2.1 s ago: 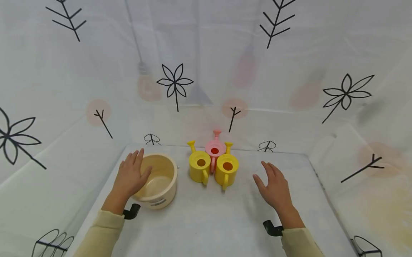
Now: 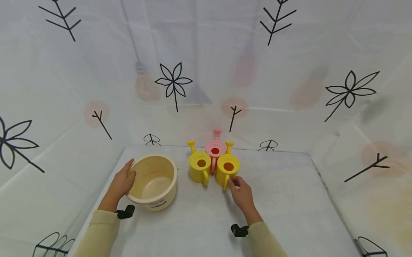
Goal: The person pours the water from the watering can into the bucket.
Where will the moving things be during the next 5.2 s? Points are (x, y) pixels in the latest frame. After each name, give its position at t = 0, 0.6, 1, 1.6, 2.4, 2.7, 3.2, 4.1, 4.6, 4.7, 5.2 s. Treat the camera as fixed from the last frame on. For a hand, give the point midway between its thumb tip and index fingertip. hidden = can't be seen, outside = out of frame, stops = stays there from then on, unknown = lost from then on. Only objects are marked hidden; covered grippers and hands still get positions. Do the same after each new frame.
yellow watering can: (227, 170) (227, 170) (228, 169) (230, 171) (235, 173) (238, 175) (240, 174) (234, 170) (227, 169) (225, 169) (217, 169)
right hand: (235, 180) (230, 179) (230, 179) (237, 179) (245, 181) (248, 183) (253, 183) (252, 179) (249, 175) (247, 174) (241, 172)

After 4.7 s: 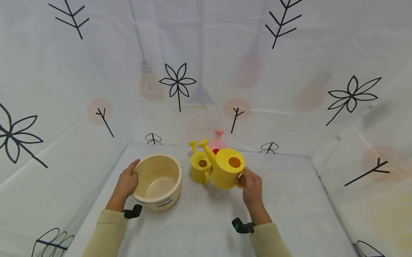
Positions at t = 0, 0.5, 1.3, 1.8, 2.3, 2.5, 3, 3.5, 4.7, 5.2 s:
yellow watering can: (227, 169) (219, 169) (206, 170) (200, 172) (198, 172) (198, 173) (196, 173) stops
right hand: (249, 175) (242, 173) (228, 171) (222, 169) (217, 168) (215, 168) (209, 165) (208, 165) (206, 165) (205, 164)

